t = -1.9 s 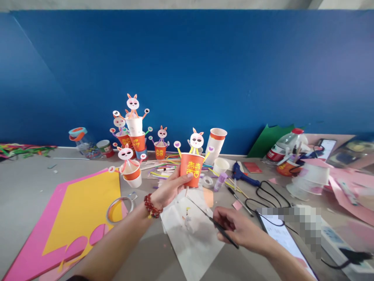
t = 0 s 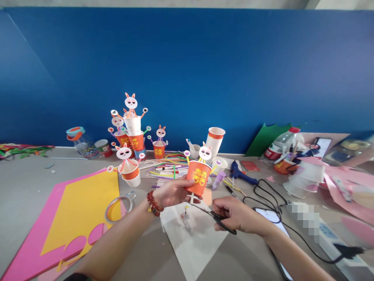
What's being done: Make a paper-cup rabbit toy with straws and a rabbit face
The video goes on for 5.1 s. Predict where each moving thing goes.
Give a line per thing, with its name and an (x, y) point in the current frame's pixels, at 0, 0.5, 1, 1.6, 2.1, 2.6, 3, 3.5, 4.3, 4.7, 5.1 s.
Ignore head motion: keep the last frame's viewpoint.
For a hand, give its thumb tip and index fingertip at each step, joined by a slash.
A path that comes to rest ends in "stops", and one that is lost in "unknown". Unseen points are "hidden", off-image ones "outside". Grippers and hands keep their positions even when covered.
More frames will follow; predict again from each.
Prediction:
orange cup rabbit toy with yellow straws: (198, 177) (188, 167) (190, 173) (192, 174) (190, 175) (191, 178) (181, 168) (158, 131) (160, 136) stops
black-handled scissors: (216, 218) (215, 219) (202, 205) stops
left hand: (194, 180)/(200, 183) (188, 173)/(192, 171) (192, 184)/(194, 167) (196, 186)/(194, 167) (193, 183)/(191, 167) (194, 194)/(191, 172) (182, 178)/(176, 162) (163, 135)/(153, 128) (162, 141)/(153, 134) unknown
right hand: (211, 227)/(225, 216) (214, 225)/(222, 222) (202, 206)/(202, 206) (188, 191)/(190, 198) (195, 191)/(199, 183) (196, 187)/(198, 176) (184, 173)/(185, 164) (188, 188)/(188, 183) (186, 198)/(185, 193) stops

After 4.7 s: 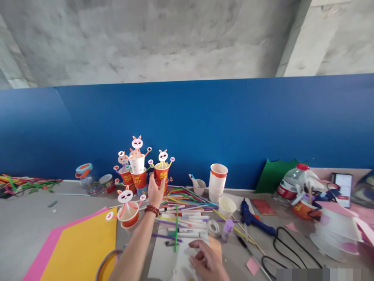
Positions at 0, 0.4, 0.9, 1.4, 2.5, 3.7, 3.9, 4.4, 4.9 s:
bunch of small craft scraps: outside outside outside outside outside outside outside outside (193, 280)
right hand: (189, 257)/(189, 248) (189, 257)/(189, 249) (189, 259)/(189, 251) (189, 257)/(188, 251) (191, 258)/(189, 253) outside/(213, 280) outside outside outside

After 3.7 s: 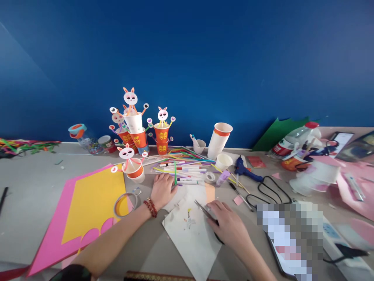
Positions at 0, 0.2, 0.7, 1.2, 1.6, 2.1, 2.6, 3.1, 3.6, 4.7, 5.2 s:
black-handled scissors: (209, 215) (209, 215) (209, 215) (209, 215) (209, 215) (209, 215) (209, 215) (209, 215) (209, 215) (216, 218) (225, 217)
orange cup rabbit toy with pink straws: (133, 169) (133, 169) (133, 169) (133, 169) (133, 169) (133, 169) (128, 169) (136, 153) (128, 169) stops
green straw: (175, 175) (180, 174) (184, 174) stops
bunch of small craft scraps: (189, 218) (189, 218) (188, 216) (192, 210) (191, 214) (150, 187) (119, 181) (130, 175) hidden hidden hidden
left hand: (177, 186)/(175, 186) (175, 183)/(175, 184) (183, 212)/(185, 209) (189, 221)/(189, 214) (190, 216)/(188, 217) (151, 187)/(151, 188) (118, 181)/(118, 181) (131, 175)/(132, 173) (126, 179)/(125, 173) (130, 197)/(122, 188) (173, 226)/(175, 210)
right hand: (211, 216)/(207, 209) (213, 214)/(207, 212) (196, 228)/(188, 216) (198, 218)/(195, 212) (196, 215)/(194, 217) (172, 184)/(170, 181) (134, 170)/(133, 171) (143, 158)/(140, 158) (133, 172)/(132, 172) (211, 217)/(209, 211) (222, 218)/(220, 210)

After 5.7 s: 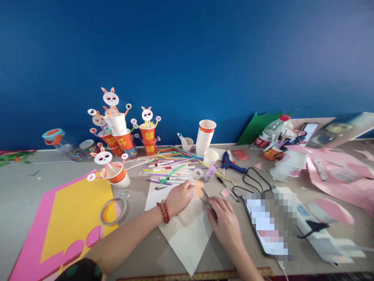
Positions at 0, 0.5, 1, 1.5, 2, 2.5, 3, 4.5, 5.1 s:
black-handled scissors: (211, 207) (219, 211) stops
left hand: (193, 194)/(197, 191) (191, 190)/(193, 190) (178, 201)/(183, 199) (177, 201)/(179, 202) (177, 200)/(179, 199) (159, 189)/(159, 190) (103, 190)/(104, 188) (122, 186)/(116, 176) (119, 183)/(110, 174)
right hand: (210, 207)/(206, 201) (202, 201)/(200, 204) (198, 199)/(193, 200) (192, 201)/(190, 203) (181, 199)/(180, 202) (175, 189)/(173, 193) (121, 179)/(116, 173) (118, 179)/(118, 180) (130, 191)/(129, 191)

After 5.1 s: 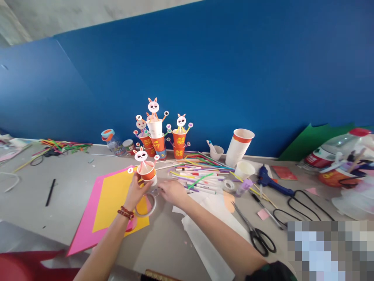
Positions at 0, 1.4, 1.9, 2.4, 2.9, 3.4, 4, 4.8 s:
orange cup rabbit toy with pink straws: (147, 171) (147, 170) (146, 170) (149, 156) (146, 170) stops
left hand: (151, 181)/(144, 171) (164, 195)/(165, 195) (133, 183)/(134, 184) (143, 176)/(144, 176) (140, 181)/(142, 178) (139, 184)/(139, 185) (195, 226)/(196, 208) (179, 251)/(190, 230)
right hand: (160, 190)/(159, 190) (172, 192)/(170, 191) (149, 174)/(149, 173) (153, 163)/(153, 162) (149, 175)/(150, 174) (165, 195)/(162, 190) (234, 229)/(227, 223) (233, 230)/(227, 222)

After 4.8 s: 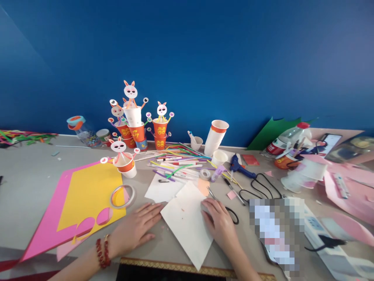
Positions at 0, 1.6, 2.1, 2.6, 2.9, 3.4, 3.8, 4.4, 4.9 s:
large white paper sheet: (189, 222) hidden (93, 188) stops
large thin tape ring: (122, 197) (122, 197) (122, 197) (125, 194) (89, 183) (100, 189) stops
small dark metal blade: (164, 181) (164, 181) (164, 181) (164, 181) (164, 181) (164, 181) (168, 177) (178, 182) (174, 182)
right hand: (207, 210)/(201, 204) (209, 208)/(207, 201) (208, 209)/(206, 202) (208, 209)/(205, 202) (208, 208)/(205, 202) (208, 207)/(204, 202) (204, 206)/(199, 199) (234, 179)/(233, 180) (236, 186)/(235, 189)

